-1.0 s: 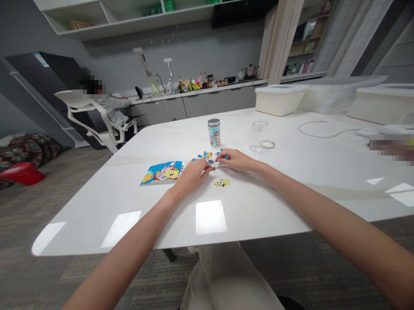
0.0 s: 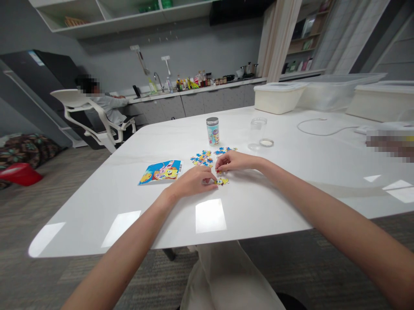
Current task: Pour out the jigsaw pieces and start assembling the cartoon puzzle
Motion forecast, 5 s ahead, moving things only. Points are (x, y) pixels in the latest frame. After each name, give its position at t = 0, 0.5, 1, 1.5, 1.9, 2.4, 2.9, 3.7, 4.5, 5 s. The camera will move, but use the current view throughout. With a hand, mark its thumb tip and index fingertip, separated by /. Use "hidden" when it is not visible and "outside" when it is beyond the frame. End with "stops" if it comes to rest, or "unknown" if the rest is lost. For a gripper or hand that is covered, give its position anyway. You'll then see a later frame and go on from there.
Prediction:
left hand: (217, 186)/(215, 185) (216, 185)/(217, 185) (216, 185)/(217, 186) (217, 185)/(216, 186) (217, 185)/(216, 186) (217, 185)/(216, 186) (215, 185)/(214, 184) (217, 184)/(215, 180) (207, 168)/(210, 163) (211, 157)/(210, 155)
right hand: (219, 172)/(216, 173) (220, 174)/(218, 177) (220, 175)/(218, 178) (220, 176)/(218, 178) (219, 176)/(218, 178) (217, 171)/(218, 174) (222, 168)/(217, 173) (240, 150)/(235, 150) (222, 156)/(219, 150) (222, 157)/(216, 152)

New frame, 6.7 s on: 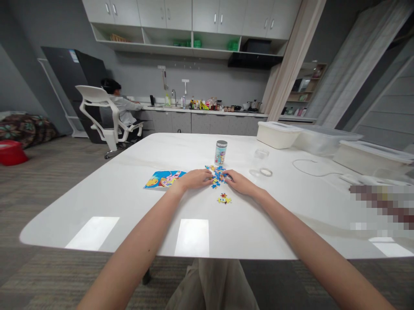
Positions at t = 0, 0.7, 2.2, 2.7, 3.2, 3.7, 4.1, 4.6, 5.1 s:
right hand: (225, 180)/(221, 174) (221, 182)/(218, 182) (221, 183)/(218, 182) (222, 181)/(222, 182) (223, 178)/(219, 180) (226, 180)/(220, 181) (225, 182)/(221, 184) (228, 180)/(223, 181) (226, 181)/(224, 181)

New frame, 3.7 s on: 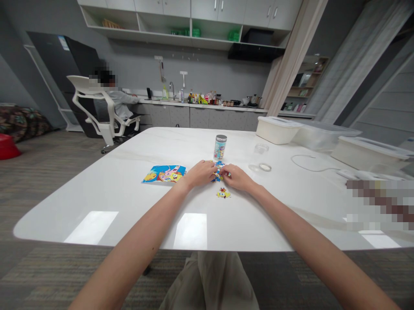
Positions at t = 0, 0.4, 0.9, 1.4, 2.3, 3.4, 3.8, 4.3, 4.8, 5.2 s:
left hand: (214, 174)/(214, 174) (214, 174)/(213, 175) (213, 174)/(210, 176) (213, 174)/(211, 174) (211, 171)/(215, 171) (213, 172)/(212, 165) (214, 174)/(211, 166) stops
right hand: (225, 175)/(219, 176) (225, 177)/(220, 179) (227, 175)/(222, 176) (225, 176)/(223, 176) (228, 172)/(225, 173) (236, 175)/(233, 175) (236, 177)/(232, 176) (237, 177)/(232, 175) (240, 176)/(232, 174) (241, 174)/(232, 172)

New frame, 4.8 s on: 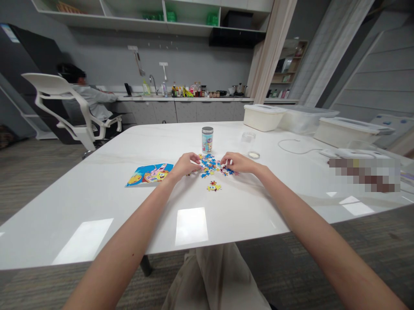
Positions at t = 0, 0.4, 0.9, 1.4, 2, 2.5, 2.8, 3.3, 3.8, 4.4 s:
left hand: (203, 169)/(200, 162) (202, 169)/(200, 163) (182, 162)/(189, 160) (186, 163)/(187, 161) (186, 162)/(186, 160) (188, 175)/(186, 172) (188, 175)/(188, 174) (208, 174)/(203, 174) (208, 166)/(201, 167) (209, 167)/(205, 168)
right hand: (230, 167)/(221, 166) (230, 165)/(221, 164) (227, 162)/(225, 156) (227, 162)/(226, 156) (225, 170)/(221, 164) (228, 163)/(223, 163) (228, 164)/(224, 165) (224, 163)/(220, 164) (230, 164)/(223, 163) (208, 168)/(208, 166)

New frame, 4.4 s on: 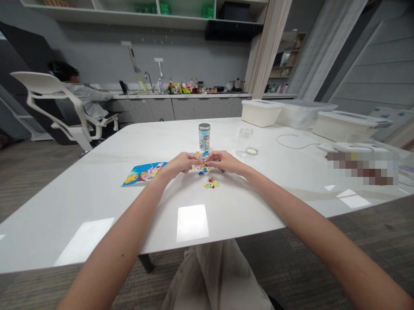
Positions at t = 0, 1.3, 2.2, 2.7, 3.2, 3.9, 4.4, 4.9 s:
yellow patterned jigsaw piece: (204, 161) (207, 167) (209, 182) (209, 184) (212, 183) hidden hidden hidden
left hand: (206, 164)/(202, 165) (207, 175)/(204, 174) (208, 190)/(205, 186) (207, 190)/(205, 185) (211, 189)/(208, 185) (215, 191)/(215, 190) (213, 193)/(214, 190) (213, 192)/(217, 191)
right hand: (205, 165)/(206, 164) (207, 167)/(206, 164) (214, 183)/(211, 186) (215, 186)/(211, 188) (214, 182)/(212, 184) (215, 187)/(214, 186) stops

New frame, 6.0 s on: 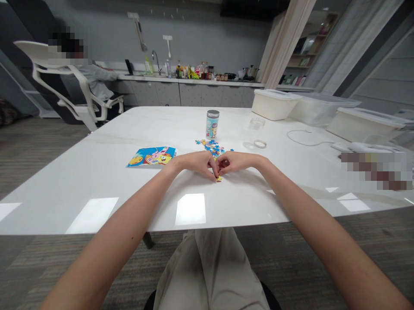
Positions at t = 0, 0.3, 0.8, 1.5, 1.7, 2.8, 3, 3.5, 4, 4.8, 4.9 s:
left hand: (216, 181)/(218, 180) (217, 180)/(218, 180) (218, 180)/(219, 179) (213, 178)/(215, 170) (212, 179)/(216, 170) (203, 163)/(201, 166) (204, 163)/(203, 167) (208, 163)/(206, 167) (206, 163)/(204, 168) (198, 160)/(191, 158) (198, 160)/(191, 157)
right hand: (220, 176)/(218, 175) (220, 176)/(218, 175) (220, 176)/(217, 175) (220, 158)/(220, 160) (220, 157)/(220, 159) (222, 161)/(217, 160) (221, 163)/(217, 162) (223, 162)/(221, 164) (225, 157)/(223, 158) (226, 158)/(222, 156) (225, 160)/(219, 158)

